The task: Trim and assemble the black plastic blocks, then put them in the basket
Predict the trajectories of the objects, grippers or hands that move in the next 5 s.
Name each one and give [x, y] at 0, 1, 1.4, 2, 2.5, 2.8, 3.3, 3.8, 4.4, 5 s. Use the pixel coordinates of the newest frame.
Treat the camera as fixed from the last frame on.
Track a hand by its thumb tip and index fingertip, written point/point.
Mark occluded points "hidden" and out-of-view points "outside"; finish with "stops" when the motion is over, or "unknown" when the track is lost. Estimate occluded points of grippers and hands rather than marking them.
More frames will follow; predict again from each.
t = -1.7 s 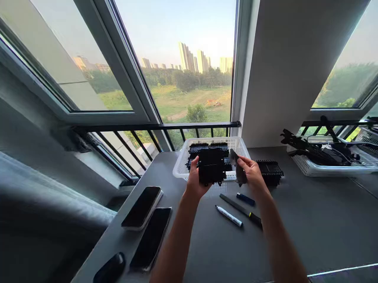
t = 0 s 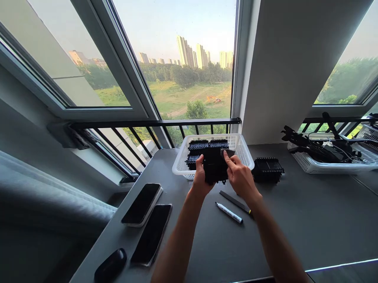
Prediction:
flat black plastic block: [215, 165] [207, 163] [219, 167] [216, 166] [215, 165] [214, 165] [215, 165] [223, 170] [217, 165] [215, 165]
crumpled gray sandpaper: [228, 154] [223, 174] [228, 154] [226, 162] [225, 167] [224, 168] [226, 175] [234, 156] [224, 167] [227, 162]
left hand: [204, 155]/[219, 153] [195, 154]/[209, 151] [212, 156]/[224, 155] [208, 156]/[222, 154] [205, 156]/[219, 154] [204, 156]/[217, 155] [203, 155]/[218, 154] [217, 159]/[232, 160] [206, 157]/[219, 156] [203, 156]/[217, 155]
right hand: [228, 166]/[222, 152] [228, 174]/[220, 175] [232, 165]/[226, 150] [225, 173]/[221, 161] [226, 177]/[222, 166] [225, 179]/[221, 169] [232, 171]/[227, 178] [231, 168]/[227, 154] [224, 178]/[219, 167] [226, 176]/[220, 181]

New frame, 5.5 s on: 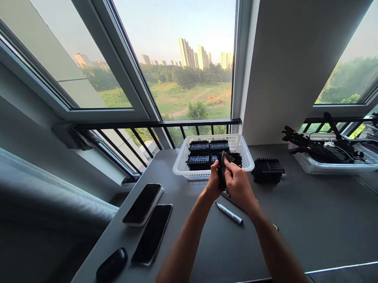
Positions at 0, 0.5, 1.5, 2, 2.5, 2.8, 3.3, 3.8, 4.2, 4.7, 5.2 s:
flat black plastic block: [221, 172] [215, 164] [215, 163] [221, 172] [214, 166] [218, 171] [214, 169] [213, 170] [216, 170] [215, 170] [213, 171]
crumpled gray sandpaper: [229, 158] [217, 170] [215, 170] [229, 157] [218, 169] [224, 171] [233, 170] [232, 167] [233, 166] [230, 166] [230, 171]
left hand: [218, 160]/[230, 163] [204, 157]/[218, 154] [213, 160]/[219, 160] [219, 160]/[227, 162] [206, 155]/[219, 158] [214, 156]/[221, 161] [212, 158]/[209, 154] [214, 160]/[210, 154] [217, 159]/[211, 154] [215, 159]/[211, 154] [213, 160]/[211, 156]
right hand: [226, 169]/[219, 155] [219, 183]/[209, 178] [217, 184]/[209, 170] [228, 169]/[222, 152] [228, 174]/[216, 171] [227, 168]/[219, 156] [232, 160]/[227, 162] [234, 162]/[228, 166] [226, 161]/[225, 159] [228, 160]/[223, 155] [228, 159]/[222, 165]

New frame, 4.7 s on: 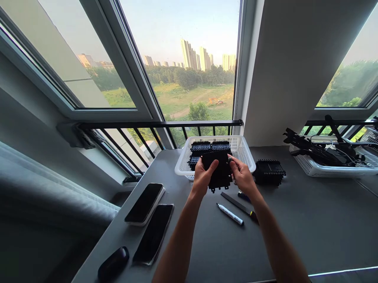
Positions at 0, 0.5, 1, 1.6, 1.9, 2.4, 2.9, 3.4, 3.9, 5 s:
flat black plastic block: [217, 171] [215, 172] [211, 172] [217, 171] [217, 172] [217, 171] [217, 172] [212, 169] [221, 174] [224, 176]
left hand: [218, 160]/[214, 155] [216, 161]/[213, 157] [214, 161]/[209, 156] [219, 161]/[214, 154] [220, 163]/[215, 156] [218, 160]/[214, 156] [218, 162]/[215, 156] [212, 159]/[209, 154] [221, 162]/[220, 160] [222, 162]/[223, 162]
right hand: [230, 161]/[225, 156] [231, 160]/[224, 165] [235, 161]/[230, 158] [230, 161]/[228, 158] [233, 162]/[235, 163] [228, 167]/[231, 171] [231, 163]/[236, 167] [230, 171]/[230, 172] [230, 167]/[224, 161] [230, 166]/[225, 160]

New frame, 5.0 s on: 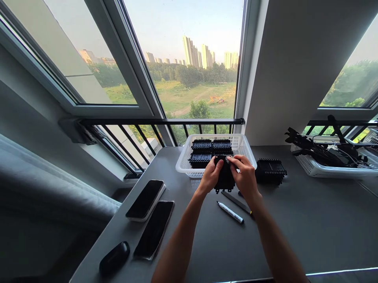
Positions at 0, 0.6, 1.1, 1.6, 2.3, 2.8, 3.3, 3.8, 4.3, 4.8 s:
flat black plastic block: [224, 174] [211, 166] [226, 176] [214, 167] [224, 178] [216, 168] [229, 180] [215, 164] [218, 153] [224, 159]
crumpled gray sandpaper: [232, 162] [230, 176] [232, 164] [220, 187] [227, 170] [224, 185] [232, 166] [224, 188] [230, 174] [243, 160]
left hand: [223, 160]/[224, 160] [207, 154]/[208, 156] [223, 160]/[223, 160] [203, 154]/[206, 154] [217, 157]/[228, 161] [202, 152]/[219, 155] [222, 159]/[234, 161] [206, 154]/[209, 156] [219, 160]/[213, 153] [224, 168]/[223, 160]
right hand: [231, 164]/[226, 158] [227, 177]/[219, 175] [232, 165]/[225, 159] [221, 187]/[211, 191] [225, 170]/[217, 166] [223, 185]/[212, 187] [231, 165]/[225, 159] [224, 189]/[215, 193] [230, 163]/[233, 162] [241, 155]/[243, 154]

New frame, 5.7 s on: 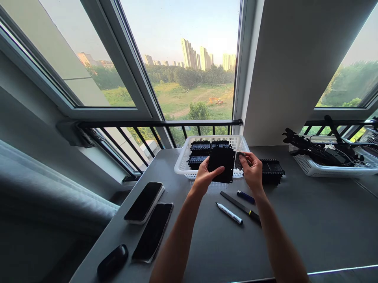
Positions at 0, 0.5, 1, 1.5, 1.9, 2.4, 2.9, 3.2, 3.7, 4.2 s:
flat black plastic block: [222, 165] [224, 167] [216, 163] [215, 161] [222, 169] [219, 168] [212, 162] [207, 161] [214, 164] [224, 178]
crumpled gray sandpaper: [239, 161] [241, 163] [233, 170] [231, 171] [249, 159] [238, 166] [226, 180] [239, 172] [230, 178] [247, 160]
left hand: [226, 167]/[221, 156] [229, 171]/[225, 158] [222, 165]/[217, 154] [219, 164]/[214, 155] [226, 173]/[223, 163] [222, 172]/[220, 163] [217, 165]/[212, 155] [212, 162]/[206, 153] [218, 167]/[214, 157] [226, 180]/[225, 166]
right hand: [240, 156]/[239, 155] [240, 157]/[242, 160] [230, 166]/[234, 168] [228, 167]/[230, 169] [250, 153]/[251, 156] [235, 161]/[237, 163] [222, 178]/[221, 180] [235, 168]/[235, 170] [227, 175]/[229, 176] [245, 156]/[247, 158]

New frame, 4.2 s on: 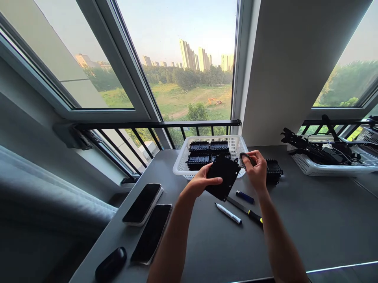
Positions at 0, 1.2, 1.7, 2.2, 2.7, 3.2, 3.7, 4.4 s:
flat black plastic block: [223, 178] [224, 168] [222, 157] [218, 156] [219, 156] [221, 155] stops
crumpled gray sandpaper: [246, 160] [216, 226] stops
white marker pen: [229, 213] [229, 213] [229, 213] [225, 210] [265, 164] [249, 155] [238, 160] [237, 161]
left hand: [225, 180]/[223, 166] [211, 165]/[209, 149] [217, 168]/[214, 161] [214, 166]/[210, 158] [216, 166]/[213, 159] [216, 165]/[212, 158] [217, 165]/[213, 158] [218, 167]/[216, 159]
right hand: [243, 156]/[246, 158] [234, 175]/[234, 165] [235, 171]/[233, 167] [229, 213]/[226, 205] [265, 163]/[259, 156] [246, 153]/[241, 157] [229, 163]/[228, 166] [228, 166]/[229, 170]

